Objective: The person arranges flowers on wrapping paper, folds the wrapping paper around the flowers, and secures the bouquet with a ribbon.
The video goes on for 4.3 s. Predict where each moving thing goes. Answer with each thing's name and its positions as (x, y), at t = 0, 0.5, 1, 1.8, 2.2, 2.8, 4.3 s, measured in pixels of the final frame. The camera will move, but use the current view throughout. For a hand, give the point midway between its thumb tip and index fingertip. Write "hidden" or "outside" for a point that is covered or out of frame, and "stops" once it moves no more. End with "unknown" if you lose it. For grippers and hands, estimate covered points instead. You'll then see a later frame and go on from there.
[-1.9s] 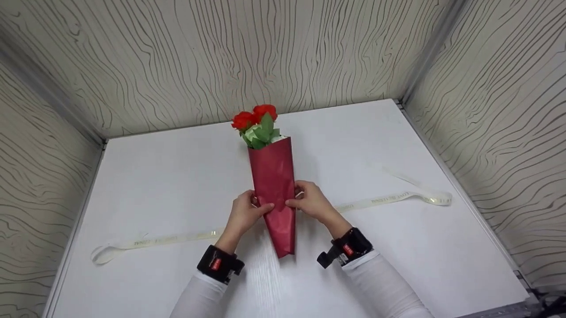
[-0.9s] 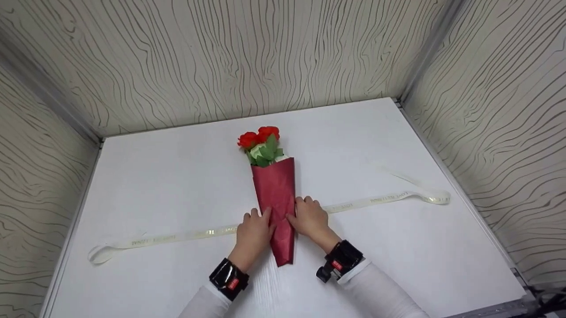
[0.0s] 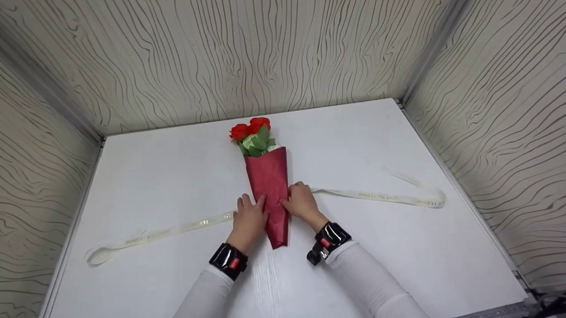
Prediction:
cream ribbon with gold lettering: (315, 191) (315, 191) (295, 196) stops
left hand: (274, 210) (275, 209) (245, 216) (206, 226) (174, 236) (172, 235) (177, 173)
right hand: (291, 207) (292, 207) (329, 199) (376, 189) (390, 199) (388, 197) (387, 146)

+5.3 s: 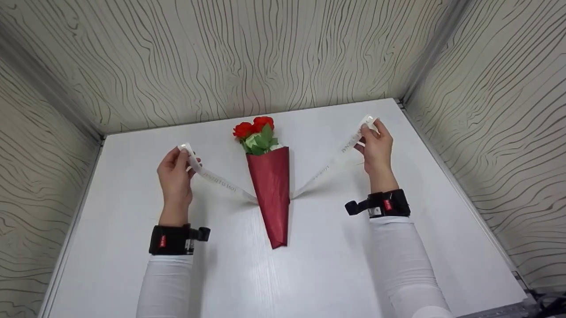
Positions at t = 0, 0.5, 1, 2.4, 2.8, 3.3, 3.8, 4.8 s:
cream ribbon with gold lettering: (294, 194) (294, 193) (294, 180) (282, 177) (281, 177) (284, 178) (285, 183) (274, 159)
left hand: (194, 155) (221, 144) (258, 143) (272, 157) (266, 159) (271, 167) (265, 165) (215, 168)
right hand: (373, 128) (343, 116) (297, 122) (286, 149) (284, 148) (283, 146) (285, 151) (333, 150)

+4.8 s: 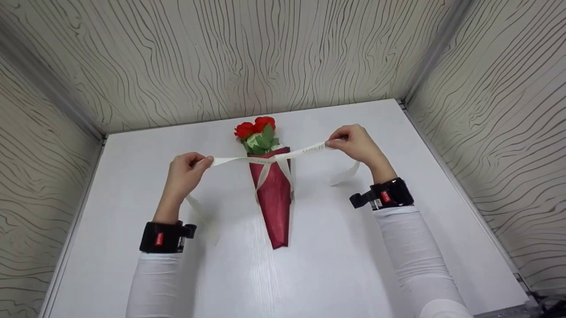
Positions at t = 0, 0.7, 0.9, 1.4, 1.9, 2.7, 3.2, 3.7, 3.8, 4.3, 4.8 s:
rose bouquet wrapped in red paper: (271, 175) (271, 175) (271, 175) (271, 175) (274, 171) (280, 172) stops
cream ribbon with gold lettering: (275, 159) (274, 186) (274, 189) (275, 192) (276, 190) (277, 190) (282, 190) stops
left hand: (217, 168) (182, 196) (176, 200) (168, 212) (161, 222) (150, 229) (166, 204) (231, 198) (246, 200) (257, 211) (252, 229)
right hand: (334, 151) (357, 174) (363, 178) (367, 183) (373, 182) (389, 176) (388, 178) (337, 181) (325, 186) (315, 196) (318, 188)

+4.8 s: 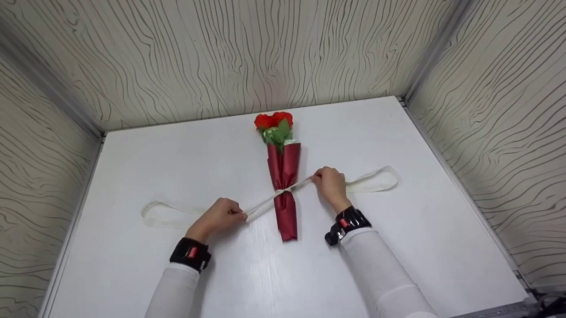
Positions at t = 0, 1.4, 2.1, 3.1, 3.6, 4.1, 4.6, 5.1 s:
left hand: (253, 226) (251, 199) (260, 196) (280, 203) (269, 190) (268, 189) (271, 194) (271, 195)
right hand: (319, 185) (326, 196) (325, 198) (304, 187) (303, 188) (318, 184) (365, 192) (358, 186)

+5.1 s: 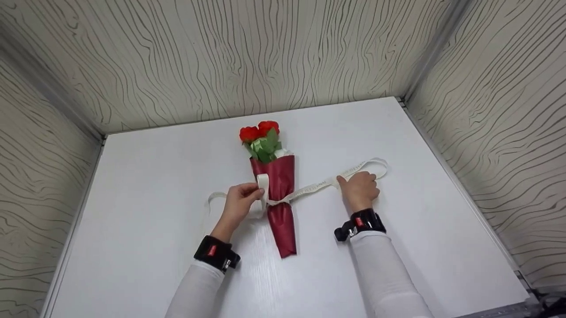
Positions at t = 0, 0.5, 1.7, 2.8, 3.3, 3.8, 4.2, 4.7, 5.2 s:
cream ribbon with gold lettering: (279, 201) (280, 202) (278, 202) (269, 193) (268, 190) (270, 190) (277, 195) stops
left hand: (270, 197) (271, 201) (268, 202) (274, 205) (275, 203) (276, 195) (248, 192) (240, 194) (237, 185)
right hand: (357, 187) (354, 190) (354, 179) (267, 172) (270, 176) (280, 188) (294, 184) (297, 182) (298, 180)

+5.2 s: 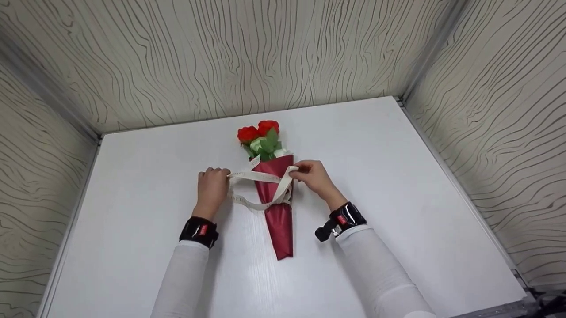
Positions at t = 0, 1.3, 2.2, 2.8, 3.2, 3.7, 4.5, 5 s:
cream ribbon with gold lettering: (279, 194) (279, 199) (287, 192) (281, 194) (279, 197) (276, 200) (275, 204) (275, 206)
left hand: (235, 185) (277, 222) (298, 216) (280, 185) (282, 186) (278, 187) (273, 188) (272, 189)
right hand: (297, 180) (296, 177) (293, 177) (286, 179) (284, 182) (284, 209) (298, 205) (322, 208)

